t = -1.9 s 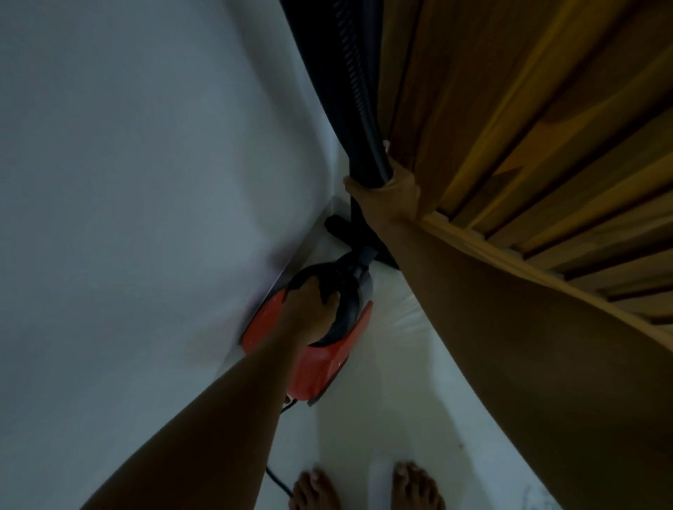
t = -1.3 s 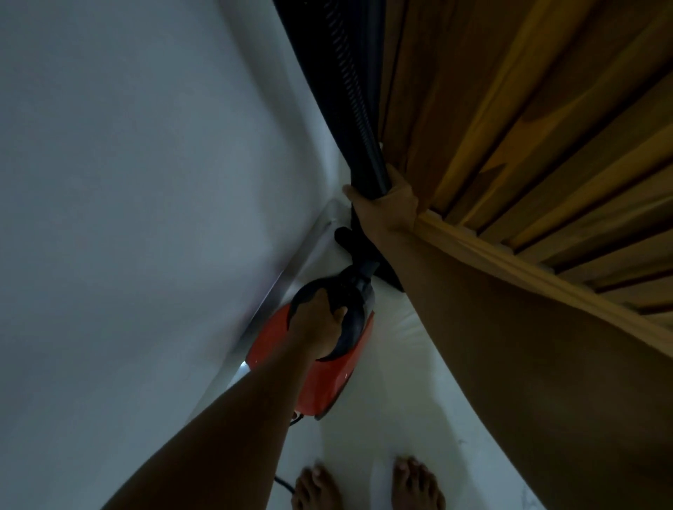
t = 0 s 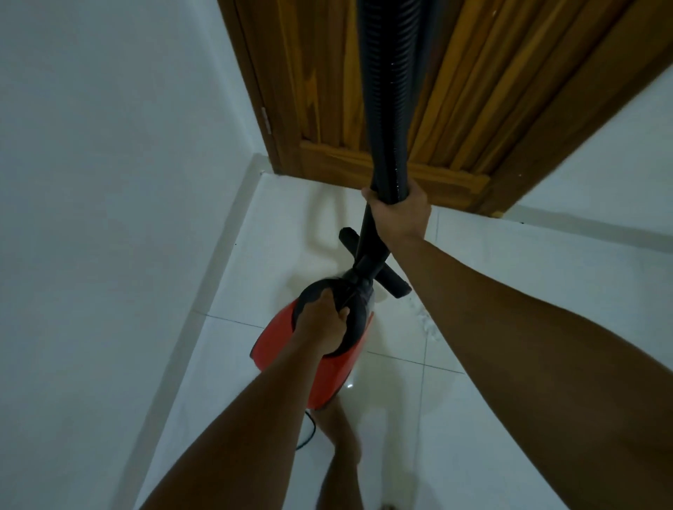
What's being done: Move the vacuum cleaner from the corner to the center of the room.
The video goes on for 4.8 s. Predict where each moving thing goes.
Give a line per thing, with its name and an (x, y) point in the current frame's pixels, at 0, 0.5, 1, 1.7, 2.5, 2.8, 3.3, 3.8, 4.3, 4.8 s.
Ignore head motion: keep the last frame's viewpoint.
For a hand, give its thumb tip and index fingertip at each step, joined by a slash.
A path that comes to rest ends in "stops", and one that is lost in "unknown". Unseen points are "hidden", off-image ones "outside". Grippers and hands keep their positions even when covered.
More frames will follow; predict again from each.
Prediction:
red and black canister vacuum cleaner: (319, 342) outside outside outside outside outside outside outside outside outside
black vacuum hose and wand with suction head: (389, 168) (491, 354) outside outside outside outside outside outside outside outside
left hand: (345, 306)/(326, 287) (418, 502)/(383, 454) outside outside outside outside outside outside outside outside
right hand: (366, 191)/(383, 182) (451, 373)/(478, 364) outside outside outside outside outside outside outside outside

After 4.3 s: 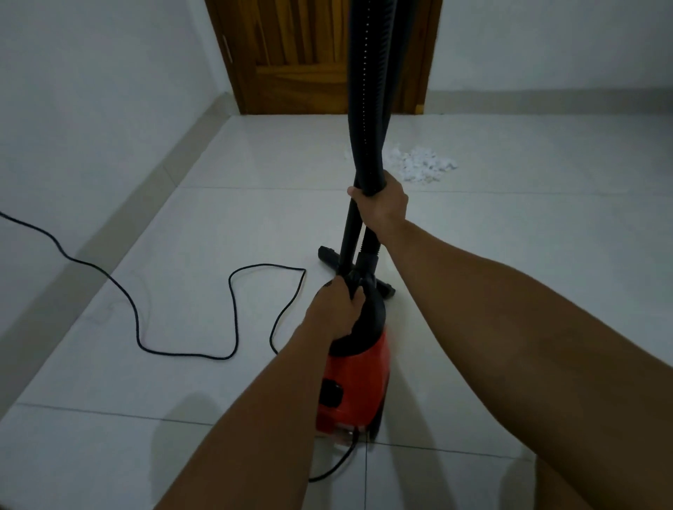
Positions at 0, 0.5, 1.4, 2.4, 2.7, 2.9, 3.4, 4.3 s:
red and black canister vacuum cleaner: (354, 360) (356, 358) (344, 359) (344, 360) (345, 359) (344, 360) (342, 358) (340, 364)
black vacuum hose and wand with suction head: (368, 168) (361, 174) (358, 180) (358, 179) (359, 176) (357, 178) (360, 178) (367, 166)
left hand: (362, 284)/(349, 290) (361, 279)/(342, 283) (332, 400)/(308, 311) (325, 399)/(306, 312) (329, 401)/(307, 313) (327, 402)/(306, 310) (325, 396)/(317, 306) (315, 282)/(306, 227)

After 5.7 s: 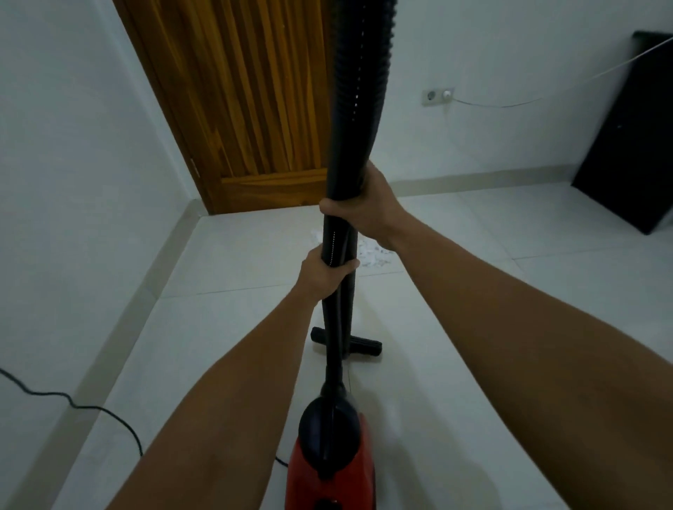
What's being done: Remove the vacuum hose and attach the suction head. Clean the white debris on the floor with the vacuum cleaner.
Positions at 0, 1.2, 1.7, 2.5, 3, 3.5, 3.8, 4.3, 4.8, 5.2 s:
black vacuum hose and wand with suction head: (342, 216) (289, 54) (336, 136) (449, 211) (451, 256) (419, 255) (415, 254) (422, 245) (432, 249) (452, 275)
left hand: (360, 265)/(345, 253) (332, 17)/(328, 51) (388, 102)/(374, 137) (576, 216)/(536, 266) (546, 254)/(523, 304) (411, 231)/(408, 245) (410, 234)/(410, 253) (421, 239)/(421, 252) (432, 247)/(430, 250) (454, 270)/(448, 283)
right hand: (321, 210)/(338, 172) (351, 166)/(333, 159) (315, 128)/(354, 173) (409, 211)/(418, 238) (425, 236)/(430, 254) (421, 246)/(418, 260) (412, 246)/(416, 267) (424, 240)/(432, 257) (435, 250)/(444, 271) (464, 285)/(477, 295)

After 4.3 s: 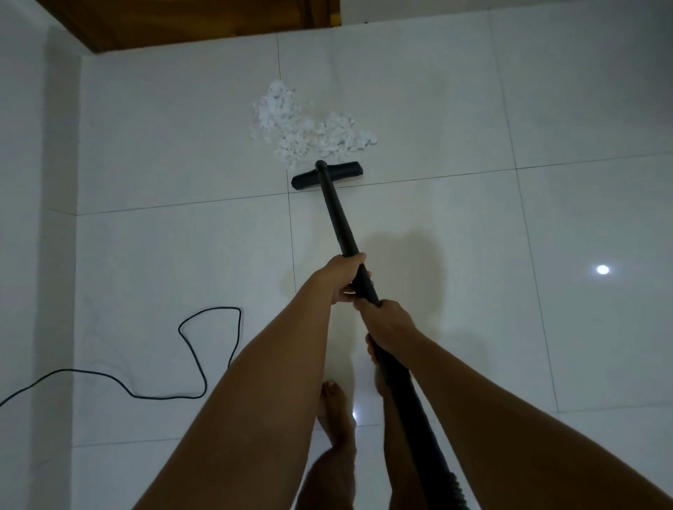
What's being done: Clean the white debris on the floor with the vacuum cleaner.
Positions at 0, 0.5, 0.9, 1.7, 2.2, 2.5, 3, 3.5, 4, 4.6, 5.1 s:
black vacuum hose and wand with suction head: (362, 282) (374, 287) (389, 331) (391, 329) (405, 340) (415, 330) (411, 335) (405, 339) (401, 349) (398, 355) (396, 338)
left hand: (366, 258)/(366, 270) (379, 269)/(376, 273) (397, 313)/(388, 318) (403, 311)/(387, 317) (406, 331)/(398, 331) (415, 321)/(411, 320) (422, 320)/(406, 320) (392, 315)/(395, 317) (407, 334)/(395, 337) (408, 345)/(394, 344) (401, 327)/(391, 326)
right hand: (357, 301)/(363, 325) (370, 316)/(378, 335) (390, 375)/(401, 391) (400, 360)/(411, 366) (418, 372)/(427, 397) (424, 362)/(429, 379) (424, 365)/(434, 368) (403, 383)/(409, 395) (401, 397)/(419, 412) (411, 392)/(422, 393) (406, 370)/(417, 373)

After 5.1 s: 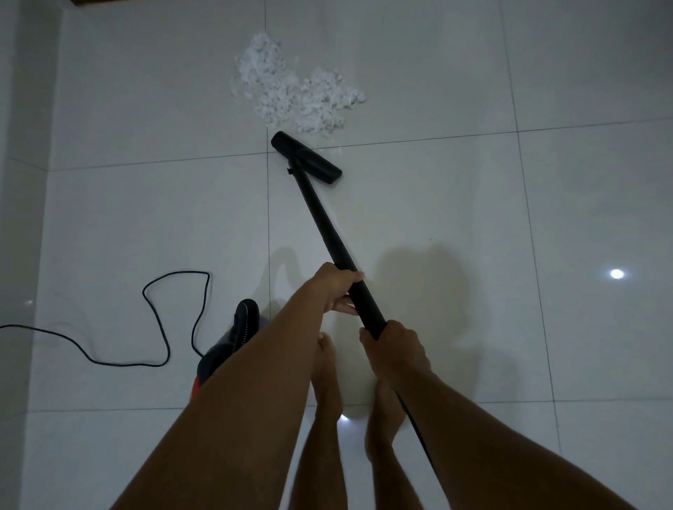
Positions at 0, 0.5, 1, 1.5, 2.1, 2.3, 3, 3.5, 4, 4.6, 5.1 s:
black vacuum hose and wand with suction head: (357, 291) (353, 270) (372, 272) (372, 294) (328, 295) (314, 268) (302, 222) (315, 217) (323, 215) (331, 211) (332, 236)
left hand: (364, 279)/(355, 280) (358, 258)/(351, 259) (383, 262)/(363, 257) (384, 286)/(367, 281) (334, 274)/(323, 283) (314, 246)/(307, 256) (300, 205)/(300, 216) (313, 202)/(315, 213) (320, 200)/(323, 212) (329, 196)/(331, 205) (331, 224)/(333, 233)
right hand: (365, 325)/(380, 331) (357, 301)/(370, 311) (376, 308)/(390, 319) (369, 342)/(378, 363) (324, 339)/(343, 343) (312, 302)/(330, 307) (306, 244)/(325, 253) (322, 239)/(342, 246) (330, 238)/(351, 243) (339, 234)/(359, 239) (341, 264)/(362, 270)

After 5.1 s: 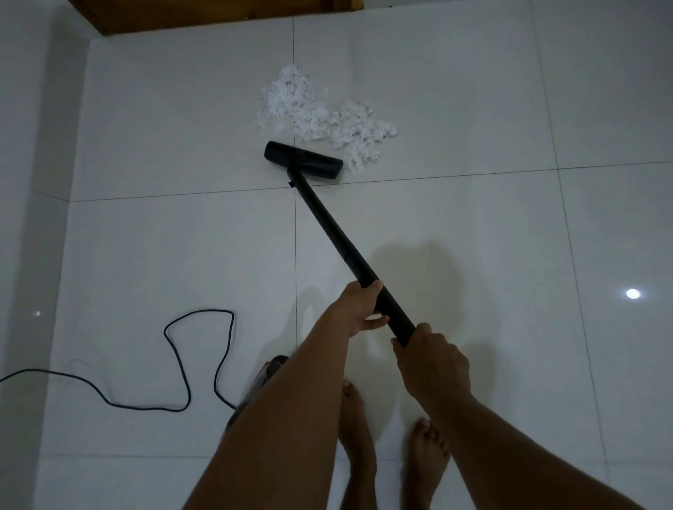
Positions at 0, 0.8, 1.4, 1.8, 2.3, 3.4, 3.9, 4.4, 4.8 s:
black vacuum hose and wand with suction head: (382, 298) (431, 329) (460, 308) (444, 313) (431, 304) (513, 273) (466, 275) (422, 261) (415, 249)
left hand: (380, 283)/(380, 290) (429, 315)/(426, 321) (463, 295)/(454, 293) (441, 296)/(438, 299) (435, 289)/(424, 289) (517, 258)/(498, 256) (466, 260)/(452, 262) (422, 248)/(412, 250) (416, 235)/(405, 237)
right hand: (395, 334)/(417, 338) (445, 368)/(465, 372) (473, 339)/(491, 341) (454, 348)/(470, 371) (438, 332)/(453, 358) (521, 297)/(536, 322) (477, 298)/(497, 323) (432, 282)/(451, 304) (423, 267)/(443, 290)

